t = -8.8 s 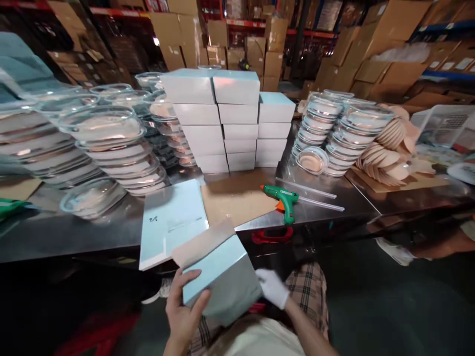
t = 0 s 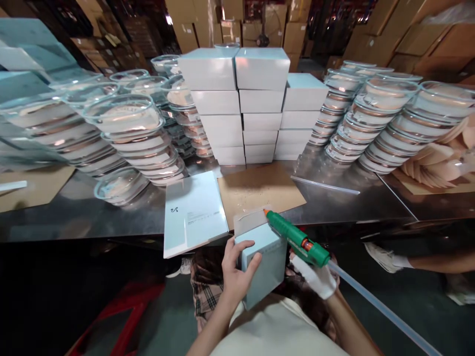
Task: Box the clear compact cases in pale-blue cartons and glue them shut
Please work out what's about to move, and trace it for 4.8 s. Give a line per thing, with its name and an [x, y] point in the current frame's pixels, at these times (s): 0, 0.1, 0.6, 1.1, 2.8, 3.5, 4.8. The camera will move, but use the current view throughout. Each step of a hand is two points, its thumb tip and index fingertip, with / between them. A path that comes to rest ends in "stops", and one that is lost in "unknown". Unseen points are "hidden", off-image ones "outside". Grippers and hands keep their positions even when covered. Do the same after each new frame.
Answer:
pale-blue carton: [261, 261] [261, 260] [262, 266] [265, 279] [310, 68] stops
green hot glue gun: [298, 240] [306, 234] [296, 196] stops
pale-blue carton: [195, 213] [195, 213] [195, 213] [195, 213] [193, 210] [246, 282] [275, 258]
left hand: [256, 252]/[253, 245] [253, 252]/[249, 246] [247, 253]/[244, 247] [245, 249]/[235, 232] [178, 213]/[162, 215] [222, 277]/[229, 260] [249, 268]/[250, 255]
right hand: [290, 254]/[294, 259] [296, 249]/[299, 250] [300, 200]/[300, 206] [292, 258]/[272, 241] [352, 86]/[342, 77] [271, 260]/[273, 256] [295, 268]/[290, 234]

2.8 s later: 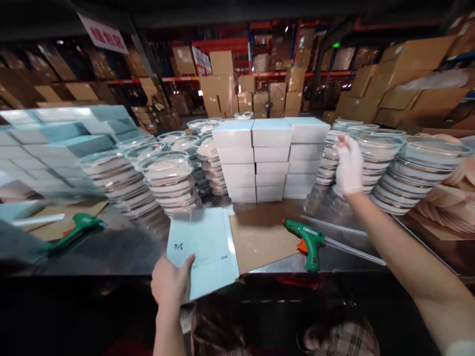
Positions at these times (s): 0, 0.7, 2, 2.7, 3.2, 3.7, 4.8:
green hot glue gun: [307, 238] [307, 238] [307, 238] [305, 237] [306, 264] [308, 311] [312, 241]
pale-blue carton: [203, 251] [257, 352] [289, 317] [266, 312] [280, 322] [284, 320] [290, 340]
left hand: [189, 254]/[173, 256] [228, 343]/[237, 317] [261, 330]/[261, 312] [259, 317]/[253, 307] [273, 300]/[268, 293] [279, 306]/[274, 297] [273, 310]/[262, 297]
right hand: [340, 149]/[332, 142] [284, 320]/[287, 314] [314, 332]/[304, 284] [304, 253]/[311, 253] unknown

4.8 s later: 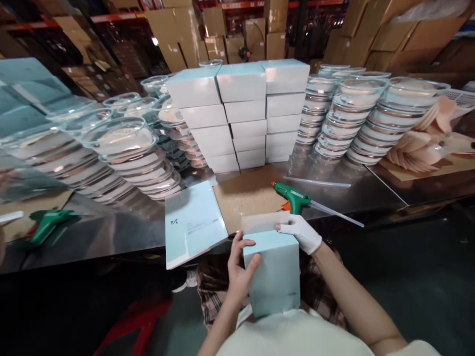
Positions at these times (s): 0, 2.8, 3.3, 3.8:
pale-blue carton: [272, 269] [279, 250] [284, 242] [280, 249]
clear compact case: [360, 92] hidden hidden [278, 245]
left hand: [258, 252]/[249, 244] [244, 250]/[249, 245] [262, 262]/[263, 255] [265, 281]/[259, 258]

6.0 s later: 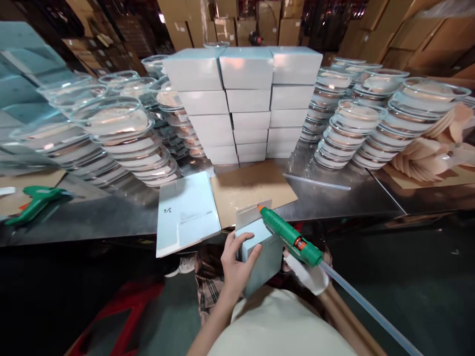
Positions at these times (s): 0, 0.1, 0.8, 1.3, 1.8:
green hot glue gun: [291, 237] [296, 232] [288, 194] stops
pale-blue carton: [260, 253] [260, 253] [265, 257] [266, 266] [252, 252]
left hand: [256, 243]/[252, 238] [255, 244]/[250, 238] [253, 247]/[250, 241] [248, 243]/[246, 243] [219, 230]/[223, 230]
right hand: [283, 251]/[287, 252] [286, 248]/[289, 249] [287, 210]/[287, 208] [280, 250]/[271, 238] [276, 262]/[277, 223]

